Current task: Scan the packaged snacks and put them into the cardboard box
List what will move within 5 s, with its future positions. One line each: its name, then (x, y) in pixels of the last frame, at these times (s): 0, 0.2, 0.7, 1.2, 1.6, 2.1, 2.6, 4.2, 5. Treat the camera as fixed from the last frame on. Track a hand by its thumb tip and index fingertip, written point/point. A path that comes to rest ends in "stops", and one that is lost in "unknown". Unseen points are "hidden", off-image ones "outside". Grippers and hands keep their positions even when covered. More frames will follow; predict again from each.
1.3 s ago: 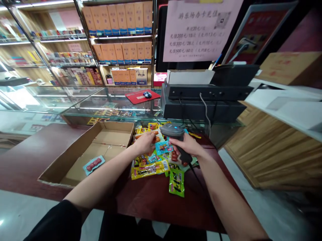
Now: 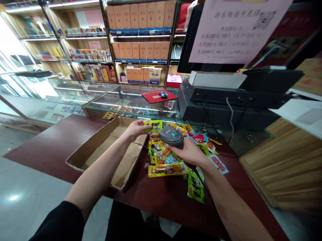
gray barcode scanner: (172, 137) (171, 138) (170, 138) (177, 134) (196, 127) (207, 125) (192, 128) (180, 135) (188, 130)
green packet of orange sausages: (153, 126) (153, 125) (151, 123) (123, 130) (126, 139) (130, 150) stops
small blue sausage packet: (183, 149) (183, 149) (183, 149) (183, 149) (183, 149) (184, 151) (167, 130) (137, 124) (124, 151)
left hand: (154, 127)/(149, 125) (154, 127)/(149, 126) (152, 125)/(147, 123) (117, 122)/(114, 123) (165, 129)/(159, 129) (182, 153)/(177, 144) (166, 133)/(162, 129) (137, 123)/(132, 121) (169, 143)/(167, 141)
right hand: (170, 147)/(168, 143) (169, 148)/(168, 145) (167, 147)/(166, 144) (171, 145)/(175, 147) (188, 137)/(192, 142) (200, 134)/(201, 138) (187, 138)/(188, 139) (175, 144)/(174, 142) (183, 141)/(184, 140)

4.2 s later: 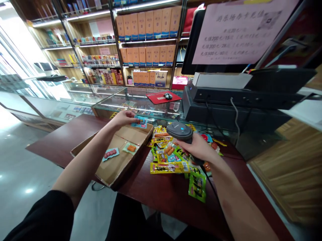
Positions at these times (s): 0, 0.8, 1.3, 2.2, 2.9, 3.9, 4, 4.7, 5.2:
gray barcode scanner: (181, 133) (189, 128) (186, 129) (180, 133) (174, 137) (175, 136) (175, 136) (182, 133) (193, 129)
small blue sausage packet: (140, 122) (127, 147) stops
small yellow sausage packet: hidden hidden (161, 158) (159, 128) (154, 132) (156, 130) (156, 130) (135, 121) (134, 137)
left hand: (141, 121)/(136, 120) (170, 140)/(169, 139) (162, 161)/(164, 149) (162, 132)/(160, 128) (157, 129)/(156, 127) (155, 130)/(156, 128) (155, 130)/(156, 128) (136, 122)/(134, 119) (143, 125)/(141, 123)
right hand: (176, 141)/(175, 140) (184, 138)/(185, 138) (182, 139)/(185, 142) (177, 143)/(175, 140) (173, 148)/(170, 140) (174, 146)/(172, 142) (174, 146)/(172, 142) (179, 143)/(179, 142) (188, 140)/(186, 135)

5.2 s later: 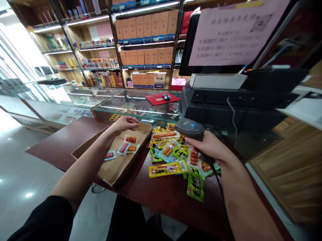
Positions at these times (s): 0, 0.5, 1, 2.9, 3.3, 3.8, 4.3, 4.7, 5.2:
long orange sausage packet: (165, 135) (172, 134) (170, 136) (131, 127) (132, 135) stops
long yellow snack packet: hidden hidden hidden hidden hidden (166, 138) (168, 136) (168, 138) (166, 130)
left hand: (141, 127)/(139, 124) (168, 138)/(168, 133) (166, 139)/(166, 137) (136, 126)/(134, 123) (146, 129)/(144, 126) (164, 138)/(161, 135) (163, 140)/(161, 137) (164, 141)/(164, 139) (164, 136)/(162, 131)
right hand: (185, 140)/(184, 135) (191, 138)/(190, 140) (188, 138)/(185, 132) (183, 140)/(183, 139) (185, 139)/(186, 141) (188, 138)/(187, 133) (187, 138)/(185, 135) (186, 139)/(184, 135) (185, 138)/(183, 133)

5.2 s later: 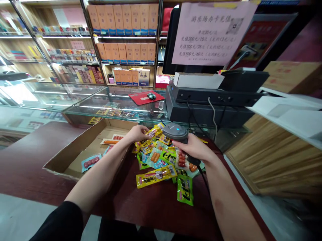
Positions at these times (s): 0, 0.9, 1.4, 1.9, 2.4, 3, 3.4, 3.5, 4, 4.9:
gray barcode scanner: (176, 133) (175, 132) (176, 131) (174, 134) (179, 130) (184, 127) (180, 129) (177, 131) (162, 138) (161, 140)
long yellow snack packet: (152, 133) (150, 130) (149, 129) (112, 125) (99, 143) stops
small yellow sausage packet: hidden hidden hidden hidden hidden (158, 130) (157, 132) (153, 131) (140, 133) (141, 134)
left hand: (151, 139)/(148, 134) (149, 136)/(148, 130) (149, 134)/(148, 128) (110, 128)/(108, 122) (136, 132)/(134, 127) (157, 131)/(156, 125) (155, 133)/(155, 130) (152, 134)/(151, 130) (139, 134)/(134, 132) (139, 134)/(132, 133)
right hand: (172, 142)/(170, 136) (171, 140)/(170, 136) (171, 141)/(173, 142) (168, 144)/(174, 148) (173, 141)/(174, 142) (178, 138)/(177, 137) (175, 140)/(177, 142) (172, 141)/(175, 144) (160, 148)/(158, 144) (158, 149)/(156, 144)

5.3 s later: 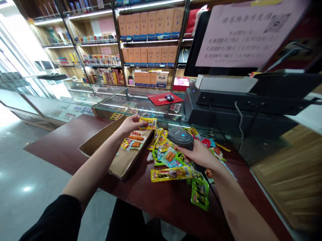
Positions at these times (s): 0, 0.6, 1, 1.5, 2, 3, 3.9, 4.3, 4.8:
gray barcode scanner: (181, 139) (192, 135) (216, 129) (228, 127) (193, 135) (175, 141) (176, 142) (175, 141) (188, 135)
small yellow sausage packet: (148, 123) (124, 140) stops
small yellow sausage packet: hidden hidden hidden (182, 137) (164, 129) (153, 134) (144, 125) (120, 123) (122, 127)
left hand: (148, 123)/(142, 122) (132, 121)/(130, 122) (178, 127)/(173, 127) (186, 137)/(187, 133) (167, 130)/(161, 126) (153, 132)/(146, 130) (142, 124)/(135, 124) (114, 116)/(113, 119) (159, 129)/(155, 129)
right hand: (176, 148)/(175, 145) (186, 144)/(191, 149) (206, 138)/(213, 146) (219, 137)/(222, 144) (189, 145)/(191, 148) (173, 150)/(171, 146) (173, 152)/(172, 148) (173, 152)/(173, 150) (184, 146)/(185, 149)

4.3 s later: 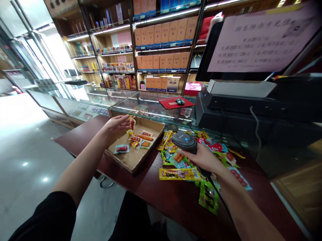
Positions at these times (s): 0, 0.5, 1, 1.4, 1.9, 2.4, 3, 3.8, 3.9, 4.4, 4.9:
gray barcode scanner: (185, 142) (198, 137) (208, 134) (209, 134) (208, 135) (205, 136) (204, 136) (198, 138) (201, 138) (216, 135) (212, 135)
small yellow sausage packet: (132, 123) (134, 127) (136, 131) stops
long yellow sausage packet: (165, 140) (165, 140) (171, 136) (171, 139) (178, 129) (176, 126) (172, 124) (126, 140) stops
left hand: (129, 116)/(128, 118) (169, 129)/(165, 130) (174, 143)/(175, 141) (170, 143)/(173, 136) (177, 131)/(174, 129) (172, 127)/(168, 124) (168, 125)/(164, 122) (141, 121)/(138, 121) (150, 122)/(147, 122) (182, 138)/(180, 136) (176, 144)/(181, 145)
right hand: (182, 152)/(182, 151) (193, 146)/(194, 149) (202, 144)/(201, 138) (203, 143)/(202, 141) (203, 143)/(202, 143) (201, 144)/(198, 136) (199, 145)/(197, 140) (193, 147)/(193, 146) (195, 145)/(195, 146) (209, 142)/(206, 140) (206, 144)/(208, 147)

